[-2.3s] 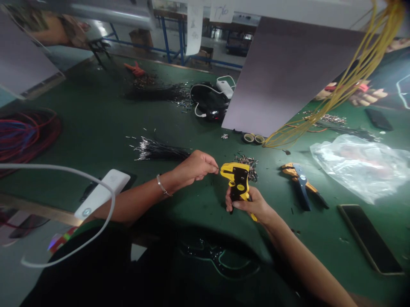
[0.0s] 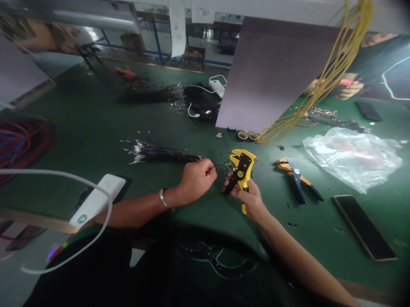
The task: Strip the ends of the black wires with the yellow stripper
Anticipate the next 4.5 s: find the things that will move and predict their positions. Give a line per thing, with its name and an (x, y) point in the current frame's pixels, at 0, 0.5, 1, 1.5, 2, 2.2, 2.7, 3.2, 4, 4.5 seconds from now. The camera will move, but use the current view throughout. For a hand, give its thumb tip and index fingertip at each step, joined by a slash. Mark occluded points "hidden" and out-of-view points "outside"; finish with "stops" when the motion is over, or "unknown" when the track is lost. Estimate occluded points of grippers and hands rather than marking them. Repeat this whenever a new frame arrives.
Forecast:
yellow wire stripper: (242, 173) (238, 175) (230, 177) (228, 179) (229, 178) (229, 178) (229, 177) (231, 174) (245, 186) (244, 189)
short black wire: (216, 166) (220, 173) (220, 177) hidden hidden hidden hidden (224, 176) (222, 169) (223, 171)
left hand: (210, 170)/(212, 175) (215, 176)/(217, 181) (218, 179)/(221, 182) (217, 181)/(219, 185) (219, 180)/(220, 185) (218, 181)/(217, 187) (217, 180)/(214, 189) (221, 178)/(221, 183) (220, 170)/(222, 174) (220, 173)/(223, 176)
right hand: (231, 192)/(230, 177) (228, 192)/(228, 179) (232, 193)/(233, 174) (233, 193)/(233, 174) (232, 192)/(234, 175) (232, 191)/(233, 177) (232, 189)/(233, 180) (232, 186)/(233, 180) (244, 210)/(235, 195) (243, 213)/(232, 199)

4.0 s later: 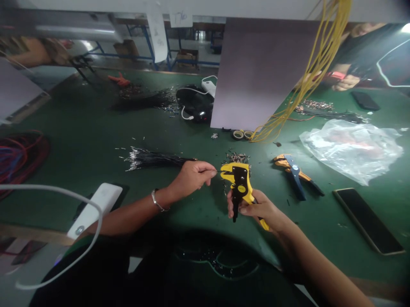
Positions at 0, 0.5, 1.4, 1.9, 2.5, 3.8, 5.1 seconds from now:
yellow wire stripper: (241, 188) (240, 190) (242, 193) (242, 193) (236, 192) (249, 182) (237, 193)
left hand: (215, 172)/(217, 176) (215, 176)/(219, 179) (216, 179)/(217, 185) (215, 178)/(216, 184) (212, 177)/(213, 183) (211, 174)/(210, 179) (214, 177)/(215, 182)
right hand: (241, 212)/(231, 197) (240, 215)/(229, 202) (238, 218)/(235, 211) (235, 215)/(235, 210) (229, 211)/(231, 206) (240, 201)/(240, 194) (230, 213)/(229, 205)

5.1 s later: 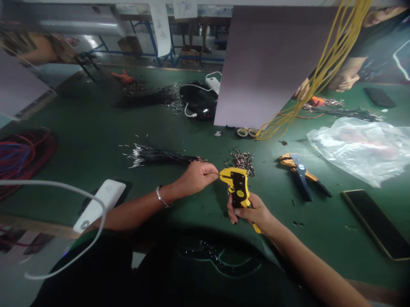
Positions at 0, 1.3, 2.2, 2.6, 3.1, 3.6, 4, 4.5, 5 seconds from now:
yellow wire stripper: (240, 192) (243, 191) (244, 186) (244, 183) (245, 181) (239, 184) (237, 185) (233, 186) (231, 188)
short black wire: (218, 174) (218, 174) (219, 171) (215, 170) (220, 175) (225, 181) (226, 183) (224, 189) (221, 190)
left hand: (217, 175)/(218, 180) (212, 171)/(212, 176) (215, 171)/(217, 175) (213, 171)/(214, 172) (218, 177)/(218, 178) (226, 185)/(224, 187) (226, 186)/(224, 188) (224, 191)/(228, 194) (224, 193)/(227, 197)
right hand: (233, 212)/(232, 204) (238, 208)/(240, 202) (237, 208)/(233, 196) (238, 205)/(234, 192) (236, 202)/(233, 187) (230, 203)/(231, 194) (230, 202)/(229, 197) (235, 201)/(234, 191) (236, 202)/(233, 193)

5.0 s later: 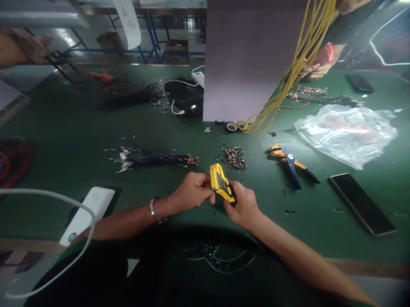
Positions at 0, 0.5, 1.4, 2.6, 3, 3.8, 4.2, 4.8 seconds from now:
yellow wire stripper: (222, 184) (224, 182) (235, 183) (233, 188) (233, 188) (233, 188) (230, 189) (226, 188)
short black wire: (211, 188) (215, 185) (212, 167) (209, 174) (208, 174) (208, 175) (207, 174) (205, 173)
left hand: (214, 191)/(217, 194) (216, 188)/(219, 189) (205, 171)/(213, 171) (209, 177)/(207, 174) (208, 178)/(207, 176) (209, 178)/(208, 177) (206, 176)/(207, 180) (207, 175)/(205, 179)
right hand: (228, 198)/(225, 190) (228, 196)/(227, 190) (232, 206)/(226, 196) (233, 213)/(222, 202) (231, 214)/(223, 203) (227, 210)/(227, 205) (223, 208)/(225, 203) (222, 208)/(223, 202)

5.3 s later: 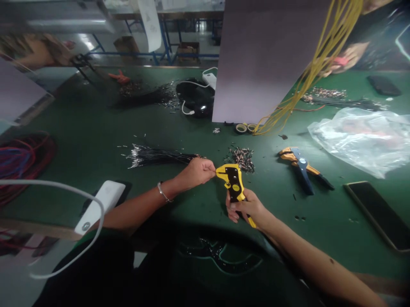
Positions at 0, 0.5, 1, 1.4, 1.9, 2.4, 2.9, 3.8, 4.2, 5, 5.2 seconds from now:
yellow wire stripper: (235, 187) (235, 185) (239, 187) (238, 186) (234, 185) (249, 175) (243, 181) (241, 184) (239, 187) (241, 190) (241, 190)
right hand: (230, 207)/(231, 201) (232, 207)/(232, 200) (233, 208)/(234, 200) (235, 209)/(234, 199) (233, 208)/(232, 199) (245, 197)/(244, 187) (240, 206)/(235, 192) (238, 209)/(232, 193) (238, 212)/(230, 197) (237, 212)/(234, 204) (236, 212)/(235, 205)

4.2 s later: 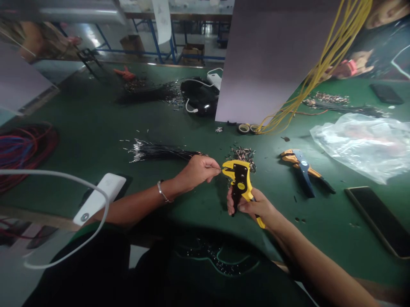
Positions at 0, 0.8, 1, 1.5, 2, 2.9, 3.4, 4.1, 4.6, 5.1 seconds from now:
yellow wire stripper: (241, 184) (243, 187) (243, 187) (240, 188) (240, 184) (246, 179) (258, 174) (265, 174) (258, 172) (250, 174)
short black wire: (221, 169) (220, 171) (220, 171) (218, 170) (217, 169) (225, 174) (231, 185) (232, 185) (227, 171) (226, 171)
left hand: (220, 171)/(220, 176) (218, 172)/(219, 176) (218, 172)/(218, 176) (217, 171)/(217, 176) (216, 170)/(216, 174) (219, 174)/(220, 181) (226, 186)/(225, 194) (225, 186)/(224, 195) (226, 175)/(226, 175) (225, 172)/(224, 174)
right hand: (239, 209)/(231, 194) (238, 209)/(235, 201) (236, 208)/(236, 202) (232, 208)/(235, 203) (233, 203)/(236, 198) (233, 199)/(233, 185) (241, 190)/(242, 181) (246, 187)/(250, 182) (244, 188)/(246, 177) (240, 197)/(239, 179)

